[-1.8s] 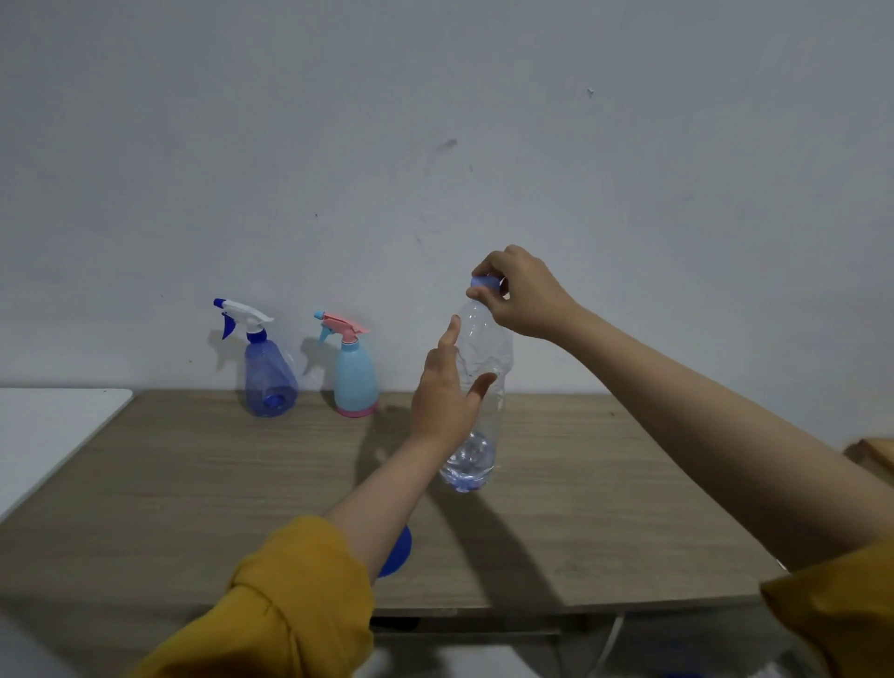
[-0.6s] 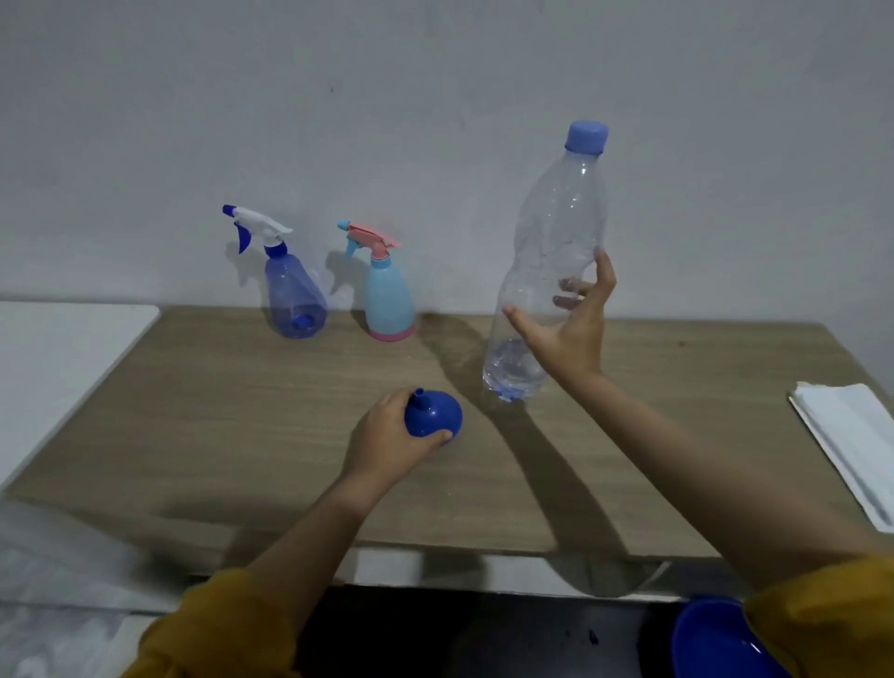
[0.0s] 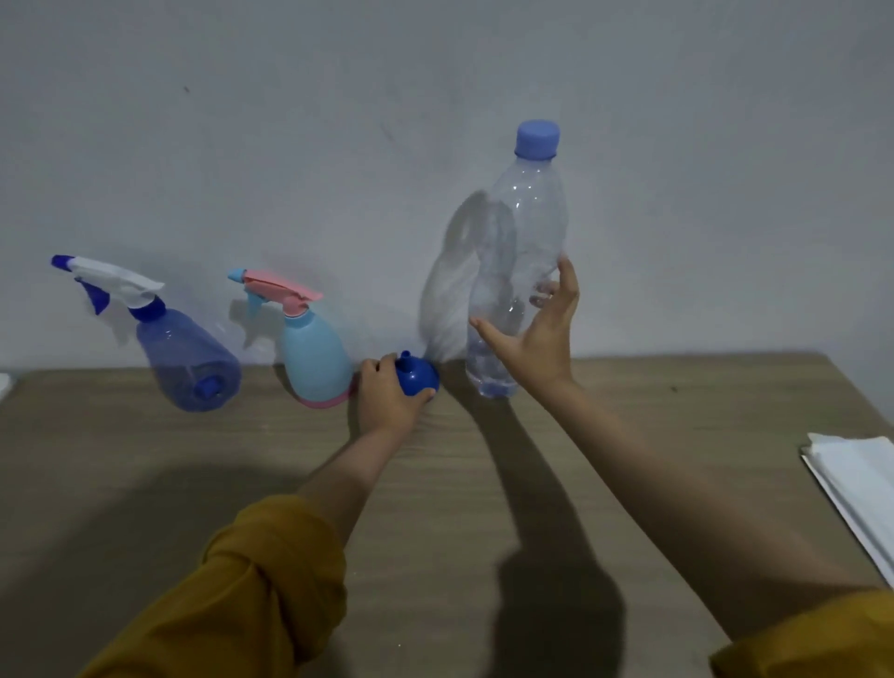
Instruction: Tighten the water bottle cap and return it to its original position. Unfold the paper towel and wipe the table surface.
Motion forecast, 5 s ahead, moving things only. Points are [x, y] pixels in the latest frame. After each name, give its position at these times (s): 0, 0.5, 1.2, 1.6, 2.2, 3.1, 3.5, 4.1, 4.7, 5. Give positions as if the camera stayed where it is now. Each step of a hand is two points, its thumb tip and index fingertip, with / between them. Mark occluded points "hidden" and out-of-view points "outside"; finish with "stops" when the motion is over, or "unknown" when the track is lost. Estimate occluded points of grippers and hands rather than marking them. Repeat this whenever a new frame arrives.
clear plastic water bottle with blue cap: [517, 263] [510, 265] [515, 298] stops
white paper towel sheet: [860, 492] [860, 492] [860, 492] [860, 492] [844, 506] [844, 508] [852, 503] outside outside outside
left hand: [436, 393]/[401, 361] [455, 398]/[388, 354] [659, 506]/[634, 469] outside/[883, 516] outside outside outside outside outside outside
right hand: [474, 319]/[556, 257] [461, 337]/[547, 281] [781, 523]/[800, 504] outside outside outside outside outside outside outside

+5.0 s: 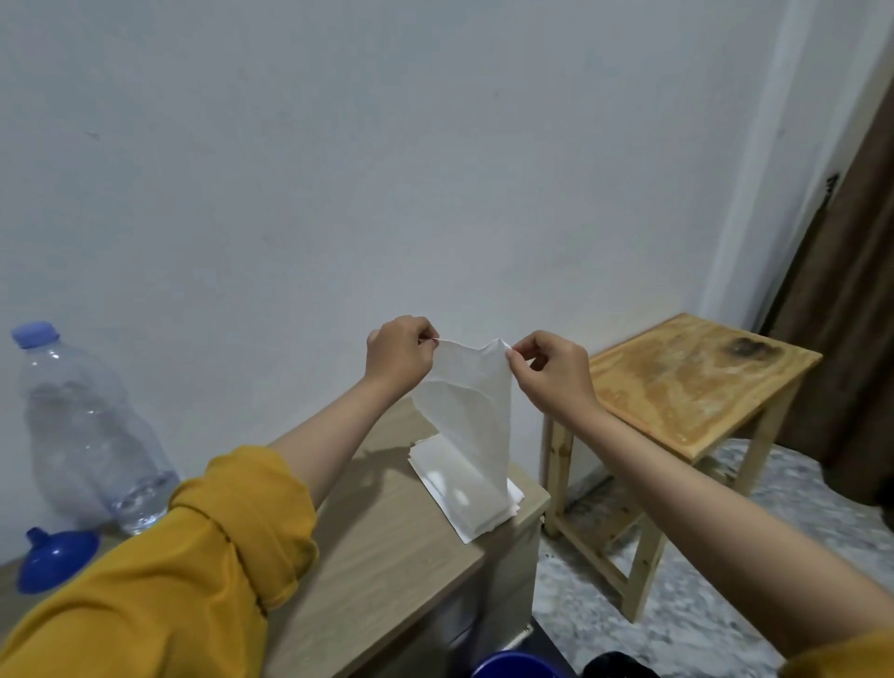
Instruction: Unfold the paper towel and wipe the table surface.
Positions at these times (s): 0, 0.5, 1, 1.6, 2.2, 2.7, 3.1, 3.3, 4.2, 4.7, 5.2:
white paper towel sheet: [468, 408] [475, 384] [459, 398] [464, 394] [458, 361] [289, 404] outside outside outside outside outside
left hand: [427, 340]/[434, 342] [425, 306]/[432, 308] [415, 330]/[418, 331] [419, 329]/[425, 331] [407, 311]/[412, 313] [233, 412]/[244, 409] outside outside outside outside outside
right hand: [509, 349]/[513, 361] [507, 313]/[512, 324] [501, 341]/[507, 349] [507, 344]/[511, 352] [498, 313]/[503, 324] [313, 427]/[314, 441] outside outside outside outside outside

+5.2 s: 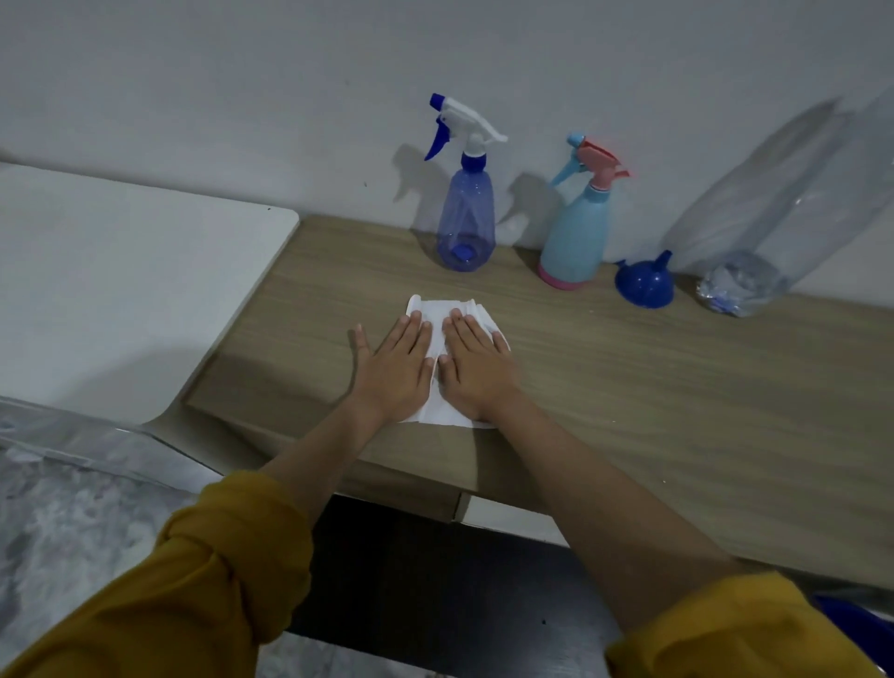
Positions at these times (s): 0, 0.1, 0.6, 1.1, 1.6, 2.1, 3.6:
white paper towel sheet: [441, 363] [462, 366] [565, 402] [691, 448] [837, 503] outside outside
left hand: [429, 354]/[426, 318] [452, 357]/[449, 321] [560, 393]/[555, 354] [685, 441]/[672, 397] [831, 498]/[811, 447] outside outside
right hand: [444, 353]/[450, 316] [464, 357]/[470, 319] [572, 396]/[577, 354] [701, 443]/[698, 396] [855, 502]/[840, 447] outside outside

